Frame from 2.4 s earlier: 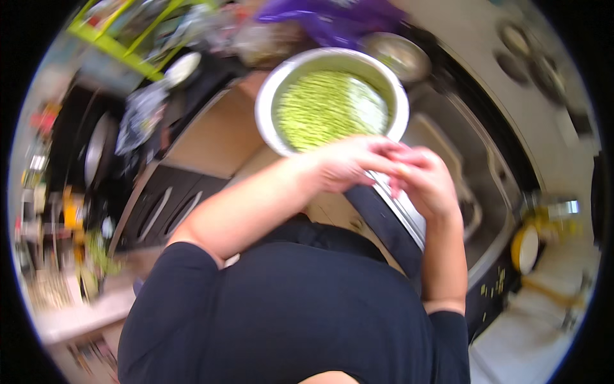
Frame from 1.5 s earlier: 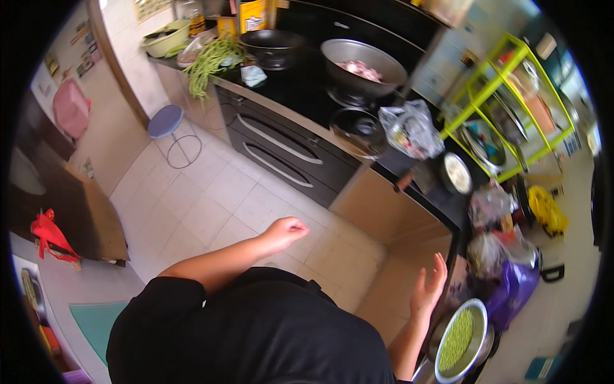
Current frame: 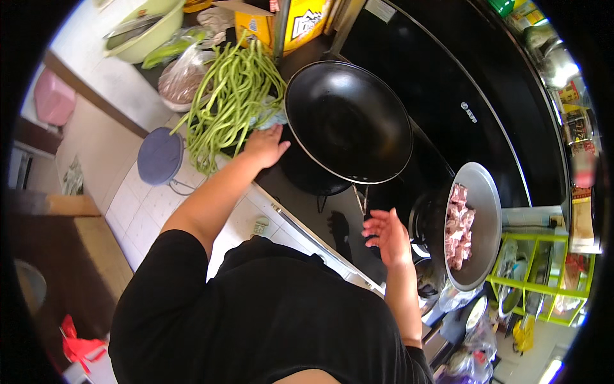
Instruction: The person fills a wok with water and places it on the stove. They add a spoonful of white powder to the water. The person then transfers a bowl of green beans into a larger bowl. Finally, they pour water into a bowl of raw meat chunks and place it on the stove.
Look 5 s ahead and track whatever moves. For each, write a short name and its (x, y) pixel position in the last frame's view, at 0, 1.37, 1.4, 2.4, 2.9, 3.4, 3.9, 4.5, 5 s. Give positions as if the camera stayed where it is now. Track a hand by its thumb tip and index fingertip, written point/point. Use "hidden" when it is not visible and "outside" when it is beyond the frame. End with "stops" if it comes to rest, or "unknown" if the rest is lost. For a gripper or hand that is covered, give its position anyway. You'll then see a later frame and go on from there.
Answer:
black wok: (347, 122) outside outside outside outside outside stops
left hand: (286, 143)/(279, 125) (253, 133)/(255, 125) (253, 136)/(254, 128) outside outside outside stops
right hand: (394, 210)/(372, 214) outside outside outside outside outside outside outside outside

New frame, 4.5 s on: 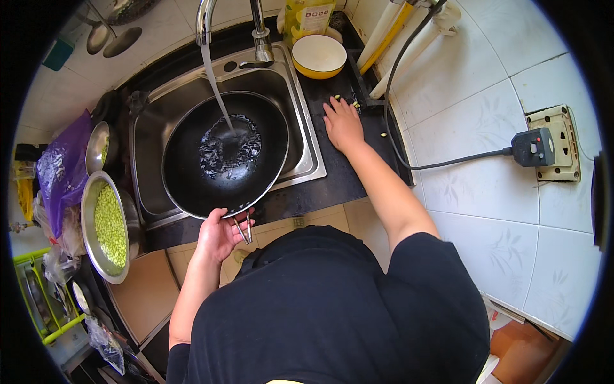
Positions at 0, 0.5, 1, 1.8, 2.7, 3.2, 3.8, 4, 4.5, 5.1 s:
handful of green bean scraps: (347, 102) (345, 120) (341, 131) hidden hidden (354, 127) (337, 122) (345, 119) (351, 133) hidden
right hand: (327, 118)/(327, 105) (344, 134)/(349, 120) (341, 133)/(340, 122) (332, 118)/(336, 115) (335, 117)/(339, 116) (356, 110)/(352, 116) (334, 124)/(344, 122) (339, 117)/(344, 117) (354, 117)/(348, 124) (358, 117)/(358, 137)

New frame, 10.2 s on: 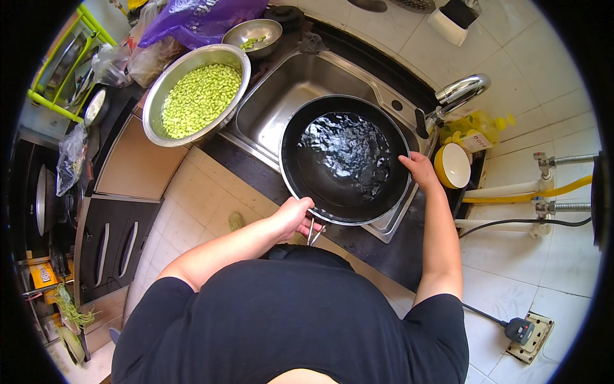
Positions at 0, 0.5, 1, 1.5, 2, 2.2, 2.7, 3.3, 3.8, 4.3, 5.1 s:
black wok: (345, 159) (329, 171) (224, 235) (114, 268) (74, 278) (61, 275) (49, 263) (50, 254) (47, 260) stops
left hand: (312, 205)/(321, 209) (280, 218)/(291, 223) (195, 277)/(207, 281) (115, 314)/(121, 311) (85, 311)/(87, 309) (70, 307)/(72, 303) (53, 289)/(56, 287) (53, 279)/(56, 278) (54, 279)/(56, 277) (64, 296)/(68, 291) (88, 284)/(91, 282)
right hand: (403, 158)/(400, 160) (400, 175)/(396, 172) (308, 224)/(308, 220) (132, 237)/(135, 233) (74, 241)/(77, 239) (58, 241)/(60, 241) (47, 239)/(49, 238) (49, 232)/(51, 232) (49, 237)/(52, 234) (58, 248)/(59, 247) unknown

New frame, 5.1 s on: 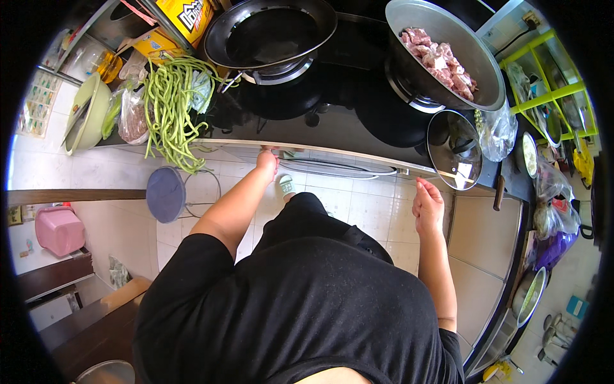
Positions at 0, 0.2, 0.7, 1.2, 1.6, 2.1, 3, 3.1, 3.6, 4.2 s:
handful of green bean scraps: hidden hidden hidden hidden hidden hidden (412, 294) (420, 316) (424, 326) (509, 208)
small metal stove knob: (268, 149) (266, 150) (268, 148) (273, 150) (283, 149) (293, 145) hidden hidden hidden hidden
left hand: (270, 146)/(277, 152) (271, 147)/(275, 152) (273, 146)/(277, 152) (276, 143)/(283, 152) (283, 142)/(289, 152) (290, 140)/(299, 149) (392, 229)/(392, 238) (404, 245)/(404, 253) (467, 209)/(466, 196) (481, 161)/(478, 142)

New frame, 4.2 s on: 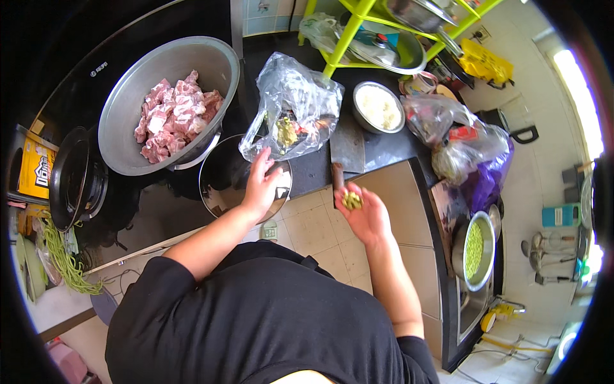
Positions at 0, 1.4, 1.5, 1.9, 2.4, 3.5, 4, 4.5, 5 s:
glass lid with black handle: (244, 180) (246, 178) (240, 179) (281, 167) (428, 76) (430, 7) (429, 6) outside outside
clear plastic bag of scraps: (293, 108) (315, 105) stops
left hand: (280, 171)/(269, 150) (243, 175)/(234, 169) (233, 181)/(223, 177) (274, 167)/(266, 165) (468, 125)/(462, 91) (353, 176)/(351, 168) (338, 189)/(341, 179) (353, 178)/(356, 171) (345, 180)/(348, 173)
right hand: (364, 191)/(351, 189) (370, 118)/(367, 109) (368, 127)/(364, 120) (372, 155)/(358, 151) (477, 113)/(459, 98) (445, 19)/(433, 19) (455, 25)/(453, 30) (447, 17)/(449, 25) (451, 15)/(451, 27)

